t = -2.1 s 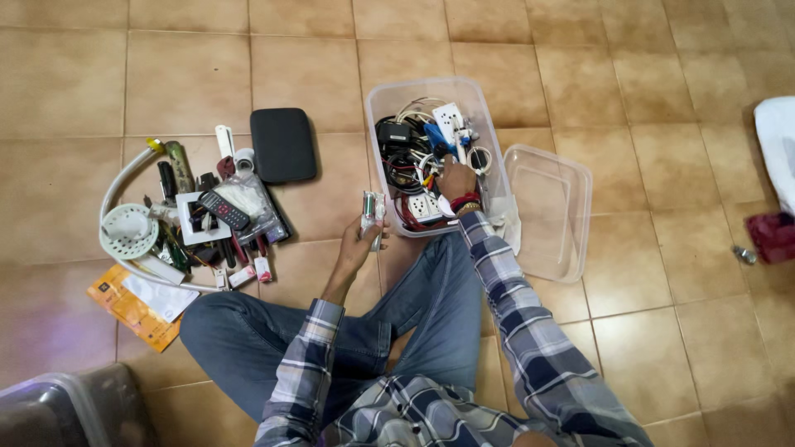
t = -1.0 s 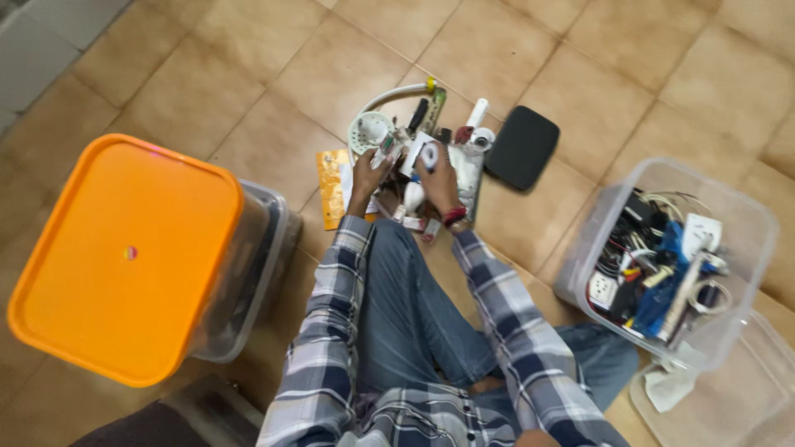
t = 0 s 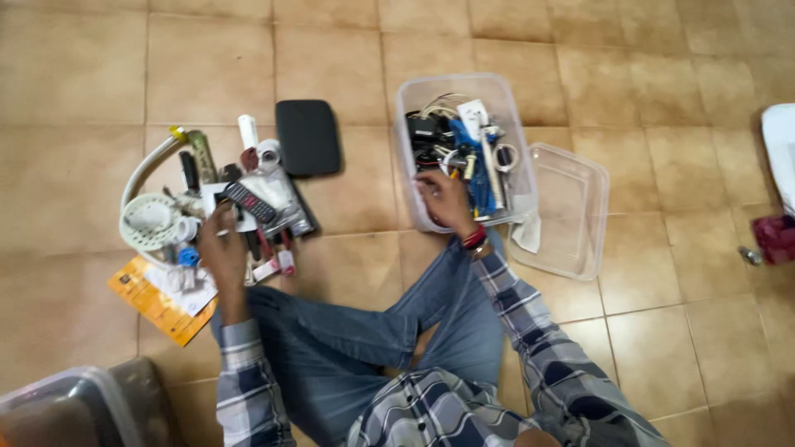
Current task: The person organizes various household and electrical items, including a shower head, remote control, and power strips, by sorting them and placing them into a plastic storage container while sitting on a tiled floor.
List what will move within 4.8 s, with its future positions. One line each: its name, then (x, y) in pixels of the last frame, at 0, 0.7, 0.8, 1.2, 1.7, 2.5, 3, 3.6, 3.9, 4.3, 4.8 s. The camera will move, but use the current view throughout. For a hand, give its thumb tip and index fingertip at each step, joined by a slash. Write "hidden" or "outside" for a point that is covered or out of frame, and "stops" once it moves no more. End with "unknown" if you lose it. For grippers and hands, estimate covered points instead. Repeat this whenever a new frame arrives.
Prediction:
small dark fitting: hidden hidden hidden (469, 170) (295, 214) (223, 245) hidden hidden hidden hidden hidden
small white cable coil with black plug: (504, 156) (504, 156) (504, 156) (504, 156) (504, 156) (504, 156) (526, 144) (510, 146) (489, 153) (301, 184) (212, 198)
left hand: (229, 216)/(226, 206) (451, 216)/(451, 212) (453, 214)/(453, 210) (439, 205)/(435, 189) (305, 207)/(298, 200) (223, 229)/(200, 209) (375, 199)/(371, 184) (461, 205)/(462, 195) (452, 189)/(438, 169) (318, 176)/(312, 170) (241, 200)/(223, 197)
right hand: (418, 184)/(417, 177) (451, 177)/(456, 150) (452, 175)/(455, 150) (457, 169)/(465, 146) (309, 233)/(302, 205) (250, 239)/(236, 234) (502, 149)/(511, 143) (489, 157)/(511, 138) (469, 157)/(485, 150) (364, 204)/(372, 165) (458, 183)/(462, 171)

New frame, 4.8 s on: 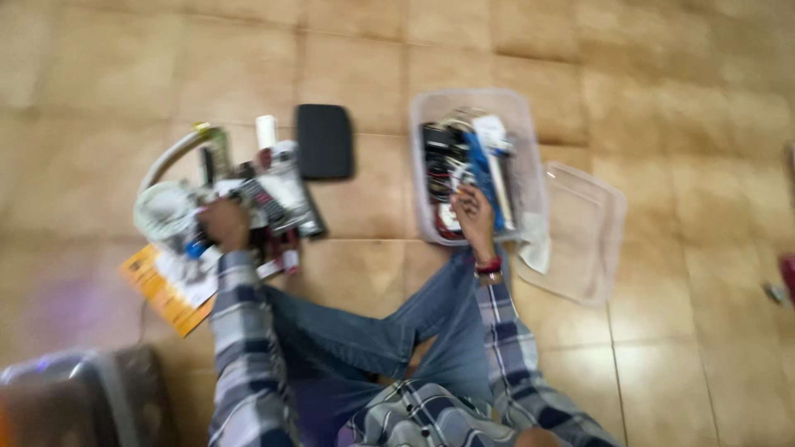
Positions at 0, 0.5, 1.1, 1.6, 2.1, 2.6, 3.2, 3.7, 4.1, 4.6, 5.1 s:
small white cable coil with black plug: (214, 201) (250, 189) stops
bunch of white and maroon rods: (502, 189) (502, 189) (512, 174) (471, 200) (317, 192) (294, 178) (293, 176) (310, 177) stops
blue plastic bag: (482, 171) (482, 171) (482, 171) (482, 171) (482, 171) (482, 171) (482, 171) (482, 171) (498, 157) (493, 160) (491, 155)
left hand: (243, 204)/(226, 199) (350, 198)/(342, 177) (425, 219)/(429, 203) (427, 205)/(440, 214) (326, 188)/(314, 187) (290, 181)/(276, 168) (285, 194)/(276, 176) (385, 211)/(393, 199) (455, 219)/(461, 212) (471, 207)/(473, 197) (468, 187)/(468, 184)
right hand: (455, 201)/(461, 189) (496, 184)/(522, 175) (489, 180)/(512, 175) (456, 209)/(461, 196) (333, 220)/(328, 192) (310, 188)/(303, 171) (341, 203)/(335, 191) (487, 167)/(515, 155) (491, 176)/(511, 164) (487, 174)/(501, 158) (503, 168)/(514, 161)

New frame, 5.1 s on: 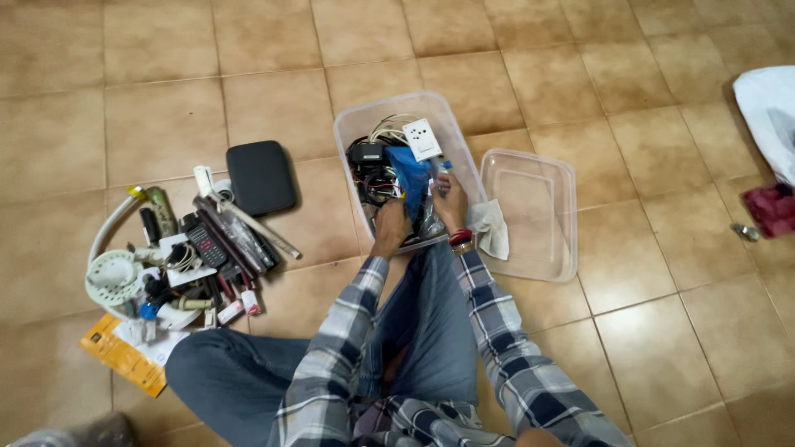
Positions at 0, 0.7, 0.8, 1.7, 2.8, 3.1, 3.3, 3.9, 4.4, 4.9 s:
blue plastic bag: (411, 178) (250, 197) (233, 196) (175, 219) (198, 238) stops
clear plastic bag with hose: (432, 205) (432, 205) (432, 205) (427, 192) (163, 231) (164, 234) (170, 231) (155, 249) stops
black RCA cable coil with colored plugs: hidden (409, 206) (409, 206) (409, 206) (409, 206) (409, 206) (425, 204) (425, 202) (439, 166) (400, 189)
left hand: (404, 210)/(404, 207) (299, 257)/(295, 249) (272, 258)/(267, 255) (249, 256)/(214, 245) (213, 270)/(205, 264) (207, 288)/(181, 274) (226, 278)/(206, 259) (330, 278)/(331, 265) (331, 275)/(334, 264) (336, 274)/(339, 263)
right hand: (433, 185)/(442, 176) (304, 240)/(302, 222) (315, 239)/(314, 223) (428, 194)/(451, 191) (330, 247)/(334, 228) (401, 211)/(406, 203) (423, 209)/(434, 202) (411, 224)/(419, 208) (435, 171)/(442, 167) (400, 214)/(404, 189)

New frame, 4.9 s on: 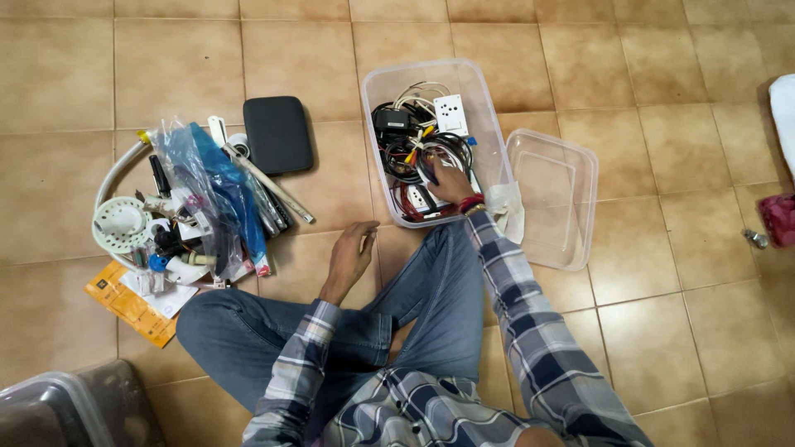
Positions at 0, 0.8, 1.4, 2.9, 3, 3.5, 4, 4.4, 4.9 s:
black RCA cable coil with colored plugs: (439, 156) (306, 211) (303, 249) stops
power strip with red cord: (429, 197) (429, 197) (429, 197) (431, 199) (433, 198) (435, 165) (329, 210) (84, 257) (107, 327)
left hand: (372, 234)/(375, 223) (224, 228)/(227, 220) (249, 225)/(252, 219) (366, 221)/(366, 212) (367, 225)/(367, 217) (348, 246)/(347, 239) (247, 242)/(244, 232) (156, 253)/(83, 266) (155, 320)/(141, 308)
right hand: (430, 183)/(436, 158) (310, 243)/(296, 223) (409, 178)/(412, 176) (436, 205)/(425, 187) (439, 208)/(428, 189) (450, 175)/(459, 147) (343, 198)/(368, 196) (108, 242)/(138, 217) (106, 297)/(129, 307)

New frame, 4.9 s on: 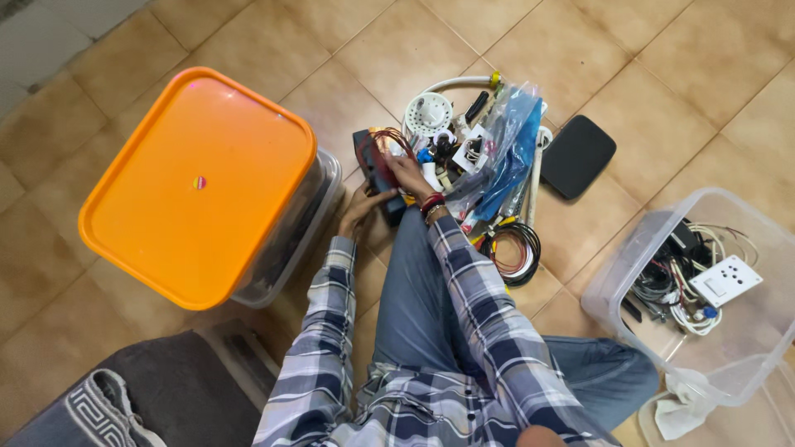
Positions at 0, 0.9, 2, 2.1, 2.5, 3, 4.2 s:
dark gray cable coil: (653, 281) (653, 281) (737, 315) (734, 308) (545, 243) (523, 242) (523, 242)
left hand: (393, 194)/(389, 177) (431, 201)/(429, 199) (622, 277)/(605, 288) (609, 255)/(597, 270) (519, 197)/(516, 214) (547, 235)/(545, 247) (625, 263)/(633, 258)
right hand: (385, 153)/(382, 169) (665, 302)/(659, 290) (763, 318)/(746, 315) (754, 319)/(735, 314) (524, 264)/(527, 242) (662, 277)/(663, 274) (646, 300)/(653, 302)

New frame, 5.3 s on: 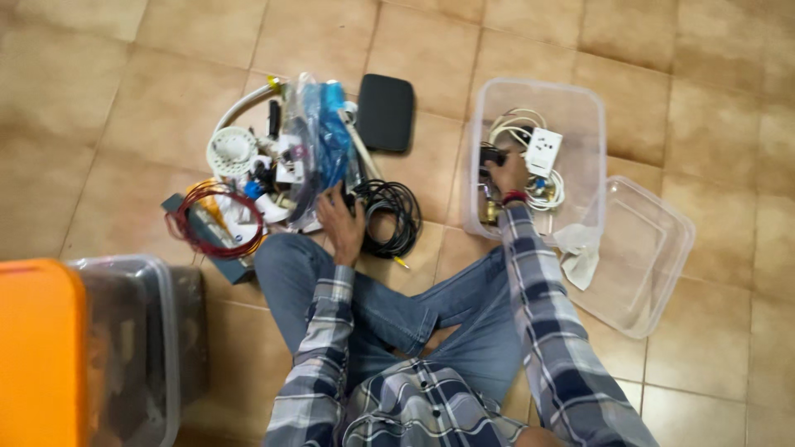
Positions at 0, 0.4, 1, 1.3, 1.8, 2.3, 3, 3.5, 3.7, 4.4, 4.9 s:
black power adapter with cord: (494, 156) (501, 136) (389, 218) stops
white socket box with cream cord: (542, 151) (542, 151) (542, 151) (542, 151) (554, 158) (535, 161) (401, 155) (345, 179) (346, 170) stops
white cable coil: (545, 190) (545, 190) (545, 190) (561, 185) (566, 203) (609, 200) (457, 187) (387, 209) (392, 202) stops
round black knob: hidden hidden hidden hidden hidden (556, 156) (556, 156) (556, 156) (556, 156) (552, 147) (532, 137)
left hand: (359, 201)/(337, 182) (338, 196)/(333, 188) (365, 199)/(364, 192) (434, 210)/(435, 201) (514, 166)/(520, 159) (556, 176)/(542, 173) (416, 181)/(404, 181) (353, 213)/(360, 193) (399, 206)/(411, 189) (505, 136)/(513, 130) (516, 126)/(520, 121)
right hand: (485, 161)/(503, 151) (514, 152)/(535, 144) (424, 219)/(423, 208) (545, 201)/(548, 194) (546, 215)/(546, 211) (621, 195)/(615, 192) (445, 212)/(453, 188) (403, 235)/(402, 220) (491, 204)/(495, 197) (550, 150)/(557, 138) (536, 130)/(538, 131)

